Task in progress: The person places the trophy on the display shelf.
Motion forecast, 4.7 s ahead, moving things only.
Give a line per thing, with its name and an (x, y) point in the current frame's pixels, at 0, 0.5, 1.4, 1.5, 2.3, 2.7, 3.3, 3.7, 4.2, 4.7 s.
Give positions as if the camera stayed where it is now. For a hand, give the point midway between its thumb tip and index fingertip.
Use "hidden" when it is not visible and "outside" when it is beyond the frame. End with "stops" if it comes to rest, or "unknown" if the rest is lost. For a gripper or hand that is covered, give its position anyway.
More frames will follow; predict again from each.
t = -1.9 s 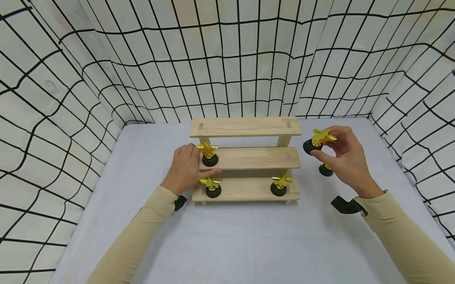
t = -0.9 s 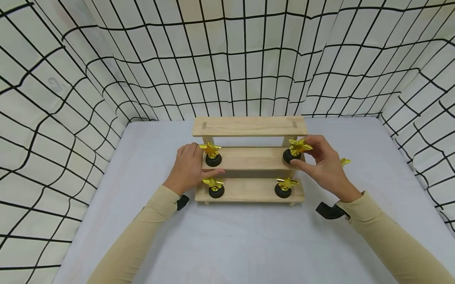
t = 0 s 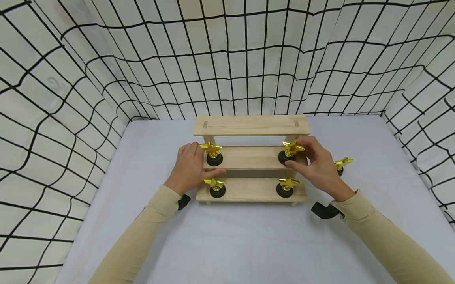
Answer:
right hand: (281, 155) (280, 155) (301, 152) (307, 151) (336, 151) (336, 154) (332, 161) (329, 165) stops

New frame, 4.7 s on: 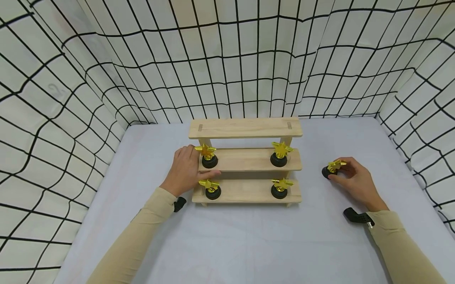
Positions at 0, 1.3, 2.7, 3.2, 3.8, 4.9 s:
gold star trophy with black base: (332, 168) (332, 157) (317, 122) (298, 109) (272, 105) (254, 107)
right hand: (322, 169) (322, 159) (307, 123) (289, 111) (265, 106) (247, 107)

